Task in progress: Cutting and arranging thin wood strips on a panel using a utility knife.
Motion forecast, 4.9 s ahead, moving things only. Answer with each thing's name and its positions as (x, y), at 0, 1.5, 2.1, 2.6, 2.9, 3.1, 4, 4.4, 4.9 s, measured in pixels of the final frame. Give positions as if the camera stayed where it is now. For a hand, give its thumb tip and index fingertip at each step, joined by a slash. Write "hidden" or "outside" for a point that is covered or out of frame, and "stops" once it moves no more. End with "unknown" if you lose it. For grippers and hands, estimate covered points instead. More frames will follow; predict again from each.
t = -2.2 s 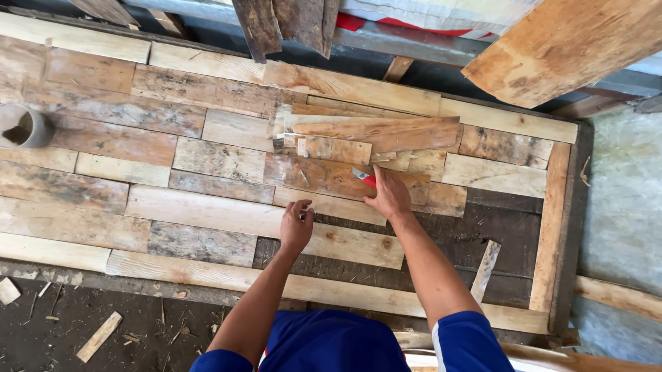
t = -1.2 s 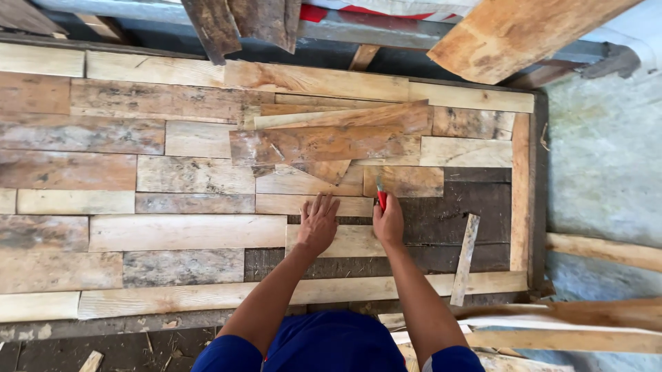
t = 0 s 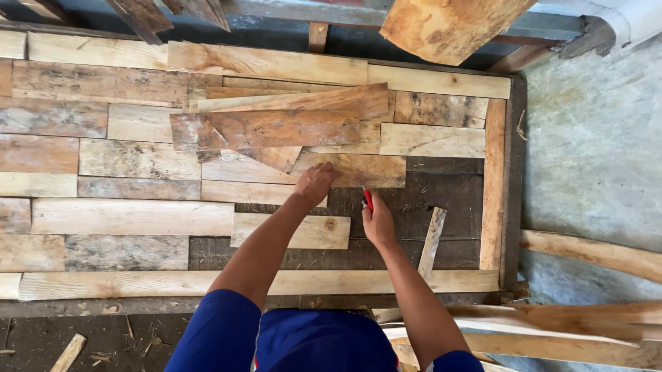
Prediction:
red utility knife: (368, 198) (341, 186) (340, 186) (336, 184) (337, 183) (336, 183) (343, 185) (351, 184) (350, 183)
left hand: (327, 181)/(341, 176) (337, 169)/(338, 169) (336, 170)/(339, 169) (337, 174)/(337, 169) (337, 173)/(338, 168) (337, 175)/(337, 169) (336, 171)/(337, 167) (333, 171)/(337, 168) (332, 182)/(339, 165)
right hand: (366, 205)/(370, 188) (344, 189)/(339, 180) (343, 189)/(337, 181) (342, 185)/(336, 182) (343, 183)/(336, 182) (343, 185)/(338, 184) (350, 188)/(347, 187) (357, 186)/(353, 186) (356, 185)/(352, 185)

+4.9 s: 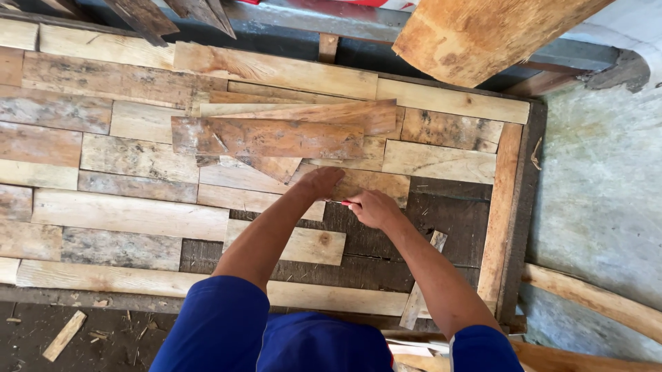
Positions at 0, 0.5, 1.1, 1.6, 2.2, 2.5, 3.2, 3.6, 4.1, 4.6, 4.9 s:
red utility knife: (346, 204) (353, 205) (358, 205) (370, 208) (382, 210) (395, 212) (340, 206) (331, 203) stops
right hand: (353, 207)/(349, 205) (360, 208)/(356, 207) (365, 208)/(360, 204) (376, 212)/(371, 208) (387, 213)/(381, 207) (400, 214)/(395, 209) (343, 209)/(340, 204) (336, 207)/(331, 203) stops

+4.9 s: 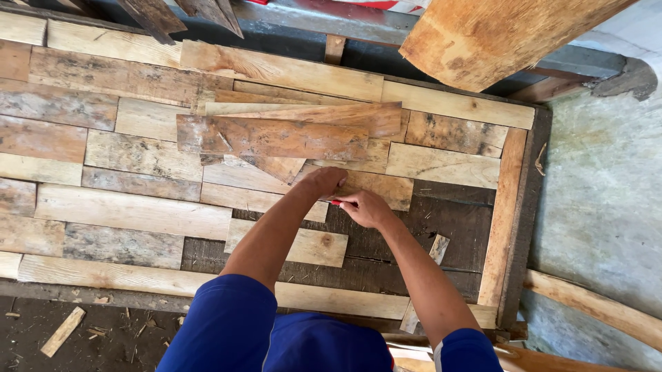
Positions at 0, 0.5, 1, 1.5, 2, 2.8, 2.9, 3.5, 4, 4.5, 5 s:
red utility knife: (336, 203) (338, 203) (338, 204) (336, 202) (339, 201) (347, 203) (350, 203) (356, 204) (366, 208) (379, 209) (389, 213)
left hand: (337, 192)/(339, 184) (337, 194)/(339, 185) (335, 188)/(339, 183) (336, 193)/(340, 184) (333, 188)/(339, 181) (332, 190)/(339, 183) (333, 189)/(338, 182) (332, 188)/(338, 182) (332, 187)/(338, 183) (334, 188)/(339, 184) (329, 190)/(358, 173)
right hand: (341, 207)/(337, 201) (342, 208)/(339, 203) (342, 207)/(338, 202) (341, 205)/(338, 200) (345, 205)/(342, 202) (354, 205)/(353, 207) (355, 206)/(354, 207) (364, 207)/(360, 205) (372, 209)/(368, 205) (385, 212)/(381, 208) (393, 215)/(389, 212)

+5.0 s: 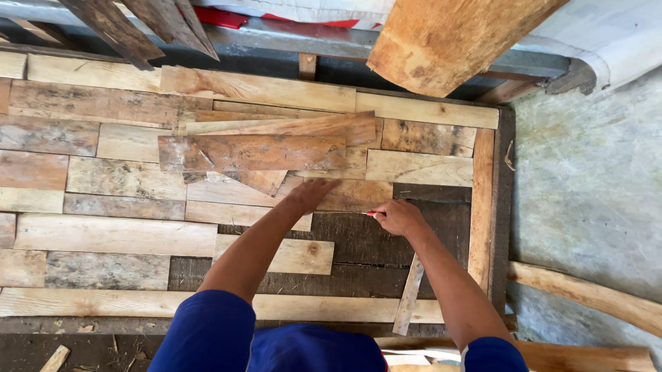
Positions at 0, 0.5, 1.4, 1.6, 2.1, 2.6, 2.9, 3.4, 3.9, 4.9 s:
red utility knife: (372, 214) (378, 214) (382, 216) (366, 222) (348, 228) (374, 244) (390, 265) (392, 284) (356, 276) (308, 233)
pale wood strip with knot: (281, 255) (281, 255) (281, 255) (281, 255) (281, 255) (281, 255) (281, 255) (270, 262) (266, 260) (261, 256)
thin wood sliver: hidden hidden (336, 223) (336, 223) (330, 222) (353, 228) (359, 264) (363, 282) hidden hidden
left hand: (314, 198)/(340, 179) (316, 202)/(341, 182) (325, 213)/(340, 183) (312, 199)/(336, 182) (310, 197)/(329, 184) (314, 201)/(323, 188) (319, 232)/(323, 222) (313, 267)/(315, 257) (296, 275)/(301, 264) (211, 255)/(200, 227)
right hand: (376, 215)/(373, 213) (383, 216)/(379, 215) (374, 220)/(377, 220) (355, 225)/(359, 222) (353, 233)/(355, 224) (374, 248)/(375, 239) (386, 269)/(387, 261) (388, 292)/(391, 284) (350, 281)/(360, 275) (301, 235)/(309, 230)

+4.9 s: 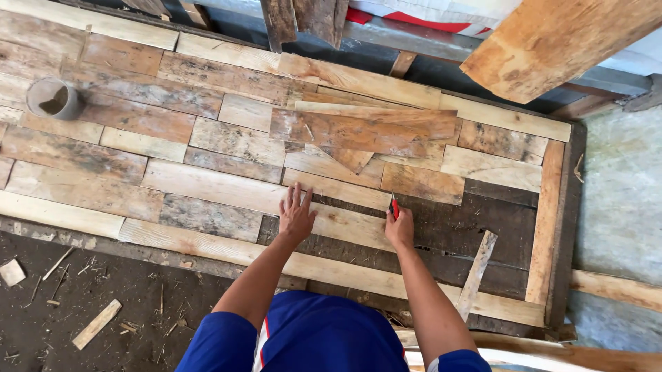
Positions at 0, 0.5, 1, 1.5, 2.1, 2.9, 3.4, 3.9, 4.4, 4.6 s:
red utility knife: (394, 209) (392, 209) (391, 208) (393, 209) (392, 208) (364, 224) (357, 222) (358, 226) (331, 240) (324, 239)
pale wood strip with knot: (345, 226) (344, 226) (345, 227) (346, 227) (346, 227) (352, 225) (353, 224) (355, 224) (329, 237) (324, 236)
left hand: (316, 213)/(309, 187) (314, 212)/(305, 187) (315, 212)/(305, 187) (315, 212)/(305, 187) (315, 213)/(305, 188) (291, 212)/(294, 197) (283, 207)/(288, 193) (273, 206)/(276, 195) (258, 214)/(259, 204) (253, 216)/(251, 205)
right hand: (388, 210)/(394, 207) (385, 210)/(392, 203) (386, 211)/(390, 201) (386, 211)/(391, 201) (387, 210)/(390, 201) (353, 237)/(367, 209) (348, 243)/(363, 205) (349, 244)/(364, 207) (323, 258)/(336, 219) (316, 259)/(330, 219)

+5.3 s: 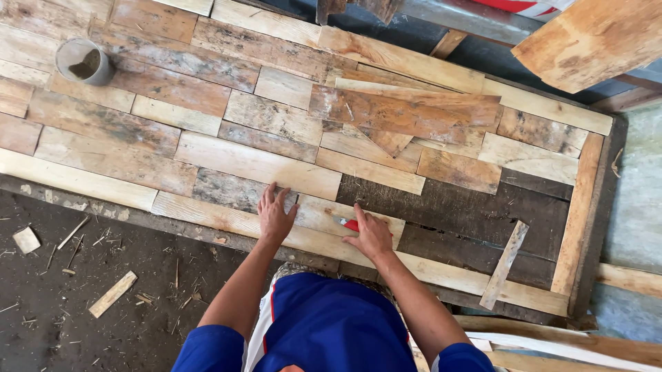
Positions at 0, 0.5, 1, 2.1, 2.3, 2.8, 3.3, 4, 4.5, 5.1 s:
red utility knife: (351, 224) (350, 223) (350, 222) (350, 219) (350, 219) (389, 218) (400, 224) (414, 219) (460, 180) (473, 152)
left hand: (297, 207)/(287, 188) (297, 208)/(287, 188) (296, 206)/(287, 187) (299, 207)/(288, 187) (300, 208)/(288, 187) (319, 213)/(314, 189) (320, 213)/(313, 190) (335, 193)/(323, 194) (368, 169)/(361, 153) (389, 139)/(383, 124)
right hand: (342, 242)/(358, 204) (342, 240)/(356, 203) (344, 236)/(354, 203) (344, 235)/(353, 203) (344, 235)/(353, 203) (387, 226)/(392, 211) (396, 227)/(403, 217) (409, 220)/(416, 212) (449, 173)/(452, 169) (468, 141)/(466, 142)

